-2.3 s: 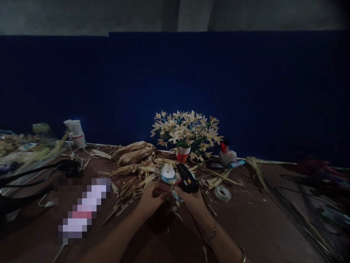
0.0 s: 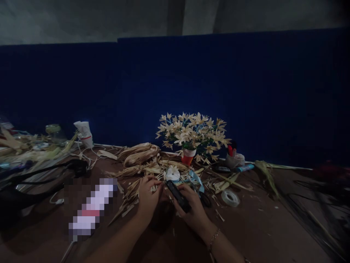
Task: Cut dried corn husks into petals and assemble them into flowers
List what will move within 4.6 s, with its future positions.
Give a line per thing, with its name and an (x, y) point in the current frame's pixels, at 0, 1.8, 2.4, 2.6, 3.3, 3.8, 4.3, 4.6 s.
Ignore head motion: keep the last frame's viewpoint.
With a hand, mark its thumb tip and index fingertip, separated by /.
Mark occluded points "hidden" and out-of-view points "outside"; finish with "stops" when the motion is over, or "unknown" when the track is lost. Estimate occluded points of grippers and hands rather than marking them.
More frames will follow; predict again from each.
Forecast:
black hot glue gun: (178, 197) (229, 210) stops
small corn husk flower: (160, 187) (160, 186) (160, 185) (160, 185) (167, 186) stops
corn husk petal: (180, 212) (180, 212) (177, 186) (176, 178) (172, 185) stops
left hand: (162, 183)/(162, 184) (162, 183)/(162, 184) (162, 183)/(163, 185) (163, 184)/(163, 186) (165, 187)/(166, 189) stops
right hand: (176, 200)/(174, 200) (244, 226)/(236, 210) (182, 200)/(177, 203) (177, 180)/(174, 181) (175, 186)/(172, 185) stops

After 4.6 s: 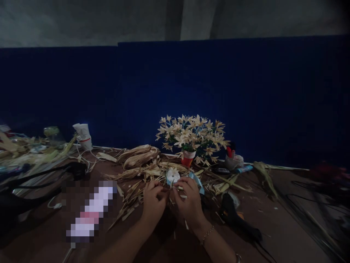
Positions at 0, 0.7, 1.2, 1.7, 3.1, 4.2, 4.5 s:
corn husk petal: (173, 188) (178, 183) (176, 187) (171, 191) (171, 195) hidden hidden
right hand: (178, 189)/(175, 185) (181, 185)/(180, 181) (180, 184)/(179, 185) (176, 188)/(174, 189) (174, 190)/(172, 191) (179, 182)/(177, 185) (216, 192)/(215, 191)

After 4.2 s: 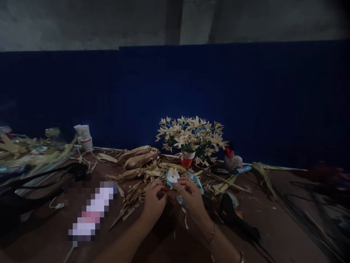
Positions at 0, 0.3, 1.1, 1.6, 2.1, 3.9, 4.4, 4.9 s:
black hot glue gun: (228, 210) (228, 210) (190, 206) (183, 204) (182, 204) hidden (231, 209) (231, 209)
right hand: (179, 183)/(177, 185) (215, 192)/(214, 191) (192, 209)/(190, 207) (187, 210)/(183, 206) (187, 211)/(182, 205) unknown

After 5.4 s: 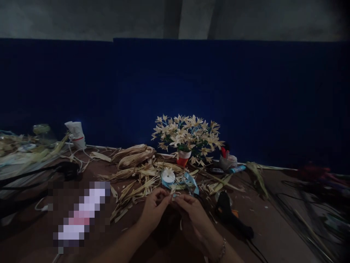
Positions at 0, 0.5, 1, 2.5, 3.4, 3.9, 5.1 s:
small corn husk flower: (171, 195) (170, 195) (170, 195) (173, 196) (174, 197) (172, 200) (174, 204)
light blue ribbon: (176, 197) (178, 203) (176, 199) (176, 199) (176, 201) hidden (176, 199)
left hand: (170, 197)/(169, 199) (169, 196)/(167, 198) (169, 194)/(167, 198) (171, 199)/(170, 202) (173, 201)/(172, 198) (174, 206)/(173, 198) (175, 207)/(173, 207)
right hand: (177, 199)/(175, 200) (177, 202)/(173, 201) (183, 200)/(182, 201) (180, 198)/(180, 198) (183, 200)/(179, 197) (180, 203)/(175, 202) (180, 203)/(178, 202)

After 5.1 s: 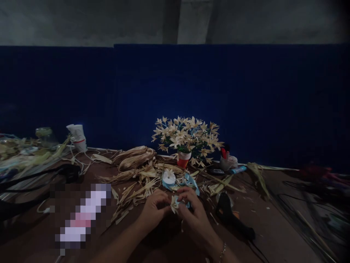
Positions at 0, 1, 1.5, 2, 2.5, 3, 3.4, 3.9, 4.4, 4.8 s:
left hand: (175, 207)/(173, 208) (176, 208)/(175, 209) (174, 207)/(172, 211) (176, 213)/(176, 209) (172, 208)/(171, 210) (171, 208)/(170, 209) (173, 209)/(173, 208) (171, 208)/(172, 210) (172, 207)/(172, 211) (169, 202)/(169, 206)
right hand: (180, 203)/(179, 202) (177, 204)/(179, 208) (178, 205)/(179, 208) (178, 205)/(179, 209) (180, 198)/(179, 201) (186, 194)/(181, 194) (179, 199)/(181, 203) (177, 201)/(178, 206) (177, 202)/(178, 206) (176, 205)/(177, 209)

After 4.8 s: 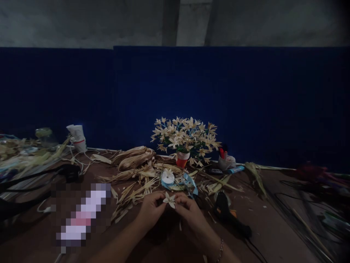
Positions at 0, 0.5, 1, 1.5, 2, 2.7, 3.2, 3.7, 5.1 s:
small corn husk flower: (170, 199) (169, 200) (168, 199) (170, 203) (169, 201) (173, 209) (173, 209) (174, 216) (171, 203)
left hand: (168, 201)/(168, 205) (168, 201)/(170, 205) (168, 200)/(169, 203) (171, 203)/(171, 206) (169, 201)/(168, 205) (174, 207)/(172, 210) (172, 207)/(172, 209) (176, 212)/(174, 215) (170, 203)/(169, 207)

